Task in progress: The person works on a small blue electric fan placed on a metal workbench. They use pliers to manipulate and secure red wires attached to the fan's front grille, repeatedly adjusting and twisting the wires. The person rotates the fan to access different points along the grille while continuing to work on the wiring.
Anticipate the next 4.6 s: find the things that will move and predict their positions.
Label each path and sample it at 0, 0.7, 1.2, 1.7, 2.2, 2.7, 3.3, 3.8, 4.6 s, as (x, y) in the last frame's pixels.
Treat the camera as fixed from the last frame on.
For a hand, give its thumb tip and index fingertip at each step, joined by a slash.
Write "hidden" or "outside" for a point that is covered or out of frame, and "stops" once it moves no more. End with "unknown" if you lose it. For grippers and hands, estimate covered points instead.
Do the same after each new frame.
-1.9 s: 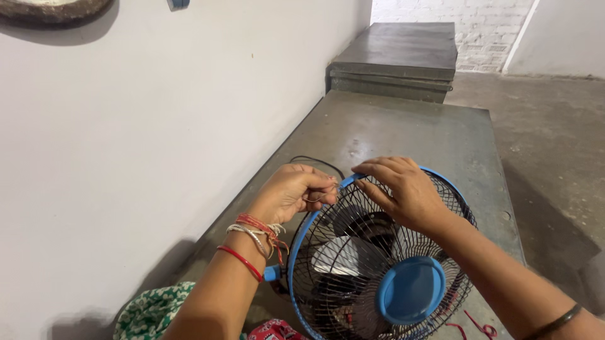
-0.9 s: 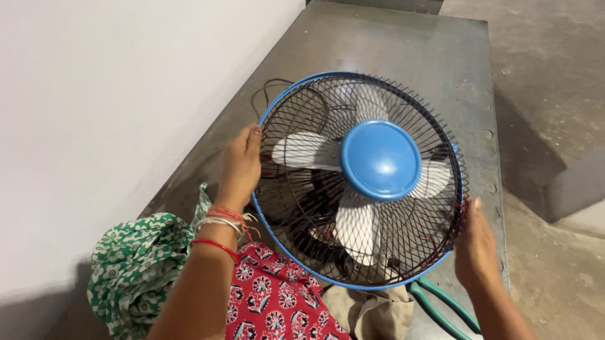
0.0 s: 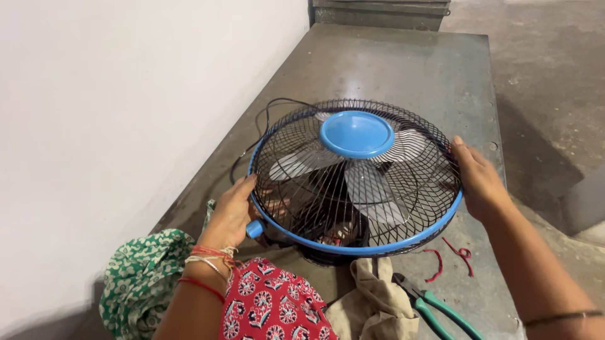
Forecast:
left hand: (252, 178)/(266, 177) (249, 179)/(269, 191) (254, 196)/(243, 187) (348, 249)/(362, 268) (358, 257)/(368, 270) (360, 253)/(342, 238) (367, 257)/(351, 230) (375, 257)/(378, 253) (381, 253)/(387, 252)
right hand: (458, 139)/(443, 147) (409, 256)/(392, 247) (413, 259)/(405, 247) (460, 259)/(462, 250) (456, 248)/(434, 246) (457, 211)/(446, 213) (458, 209)/(447, 215) (460, 209)/(459, 220) (442, 246)/(451, 236)

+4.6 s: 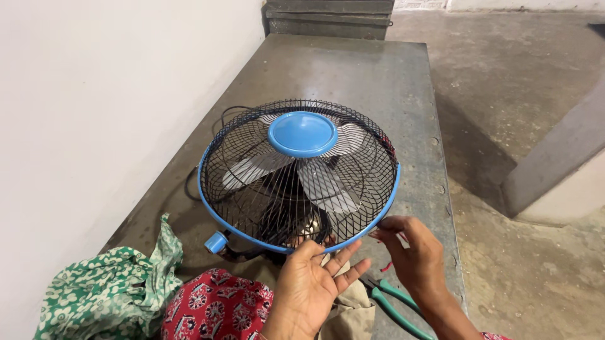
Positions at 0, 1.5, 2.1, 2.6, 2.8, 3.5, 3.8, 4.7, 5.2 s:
small blue fan with black wire grille: (299, 179) (301, 173) (296, 172) (300, 173) (302, 172) (296, 184) (298, 180) (291, 175) (289, 172)
short curved red wire: (389, 264) (389, 264) (389, 264) (389, 264) (389, 264) (389, 264) (389, 264) (389, 264) (394, 248)
left hand: (322, 244)/(328, 243) (300, 237)/(294, 220) (297, 244)/(280, 219) (291, 241)/(282, 225) (290, 235)/(287, 234) (284, 249)/(283, 226) (286, 252)/(285, 227) (284, 244)/(286, 229) (285, 242)/(284, 227)
right hand: (380, 232)/(387, 223) (380, 237)/(371, 231) (375, 253)/(369, 244) (379, 245)/(370, 241) (383, 235)/(369, 230) (406, 211)/(397, 209) (403, 201)/(394, 198) (414, 225)/(411, 227) (397, 252)/(407, 256)

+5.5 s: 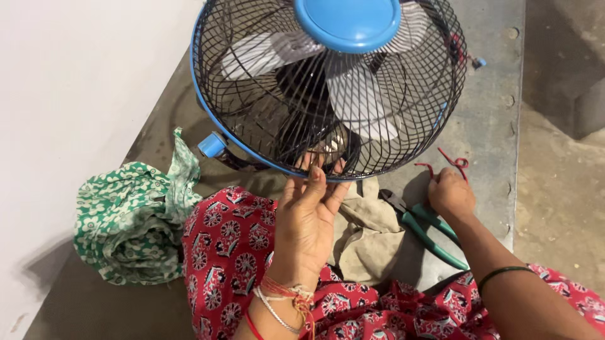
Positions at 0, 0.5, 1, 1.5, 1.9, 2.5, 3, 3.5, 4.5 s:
small blue fan with black wire grille: (327, 74) (330, 58) (337, 59) (340, 62) (336, 67) (330, 74) (341, 71) (330, 69) (325, 86)
short curved red wire: (431, 173) (449, 209) (427, 227) (397, 201) (390, 193) (459, 196) (416, 194) (491, 209) (436, 189)
left hand: (317, 173)/(312, 160) (322, 173)/(315, 160) (331, 174)/(316, 160) (331, 173)/(306, 154) (330, 176)/(316, 175) (323, 178)/(321, 176) (323, 169)/(316, 172) (319, 172)/(309, 168) (273, 176)/(241, 153)
right hand: (432, 179)/(439, 179) (450, 206)/(444, 197) (434, 211)/(424, 211) (402, 191)/(395, 183) (398, 195)/(397, 184) (458, 191)/(452, 190) (419, 188)/(413, 188) (498, 181)/(484, 170) (436, 155)/(431, 161)

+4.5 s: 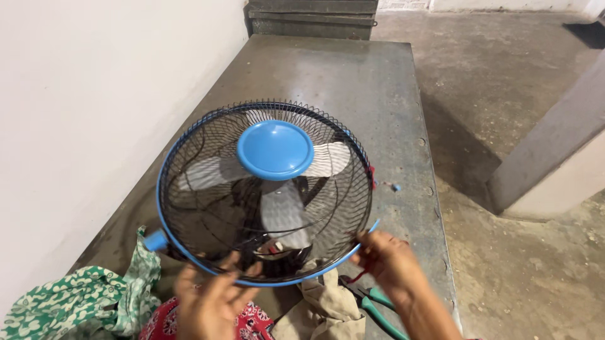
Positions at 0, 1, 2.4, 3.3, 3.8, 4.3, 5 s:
short curved red wire: (367, 264) (354, 290) (323, 264) (328, 261) (316, 256) (316, 259) (347, 275)
left hand: (225, 273)/(198, 256) (314, 278)/(316, 276) (318, 277)/(310, 265) (315, 276)/(316, 265) (317, 275)/(312, 260) (319, 269)/(312, 259) (316, 272)/(314, 265)
right hand: (363, 235)/(361, 240) (338, 263)/(335, 272) (329, 272)/(331, 261) (339, 266)/(342, 256) (330, 263)/(321, 250) (331, 274)/(325, 256) (355, 283)/(358, 275)

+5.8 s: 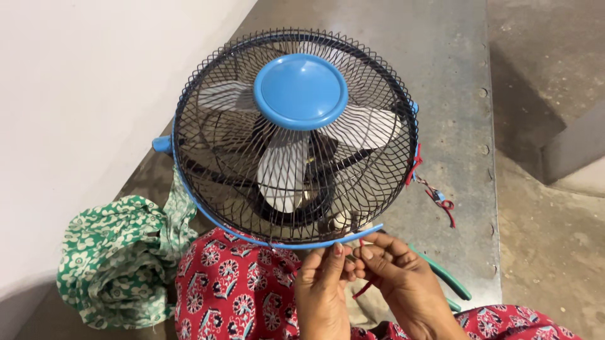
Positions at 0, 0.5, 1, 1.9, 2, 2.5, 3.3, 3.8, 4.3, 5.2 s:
short curved red wire: (367, 266) (362, 261) (360, 231) (359, 233) (359, 233) (361, 240) (357, 229) (357, 232) (350, 229) (352, 235)
left hand: (337, 248)/(344, 242) (347, 246)/(346, 239) (351, 248)/(345, 236) (351, 240)/(348, 230) (350, 240)/(352, 229) (352, 236)/(352, 227) (349, 236)/(355, 234) (351, 238)/(352, 231) (344, 236)/(347, 226) (343, 237)/(356, 227)
right hand: (370, 254)/(361, 245) (365, 243)/(357, 242) (364, 237)/(365, 222) (371, 242)/(387, 221) (371, 241)/(387, 221) (375, 242)/(390, 221) (365, 246)/(389, 210) (364, 229)/(366, 212) (359, 230)/(360, 217) (362, 237)/(363, 221)

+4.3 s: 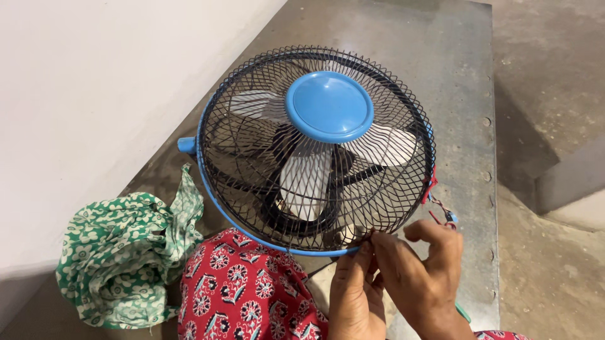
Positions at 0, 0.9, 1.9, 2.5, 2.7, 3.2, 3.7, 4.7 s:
short curved red wire: (372, 242) (370, 247) (378, 253) (386, 250) (385, 255) (376, 252) (373, 239) (359, 243)
left hand: (360, 248)/(363, 239) (361, 249)/(373, 240) (363, 249)/(371, 245) (372, 249)/(375, 246) (371, 249)/(374, 251) (383, 259)/(380, 270) (371, 249)/(376, 254) (363, 251)/(368, 256)
right hand: (379, 243)/(383, 231) (381, 251)/(386, 235) (384, 279)/(390, 269) (404, 264)/(407, 262) (398, 279)/(402, 277) (396, 293)/(393, 289) (391, 286)/(384, 281) (367, 259)/(370, 239)

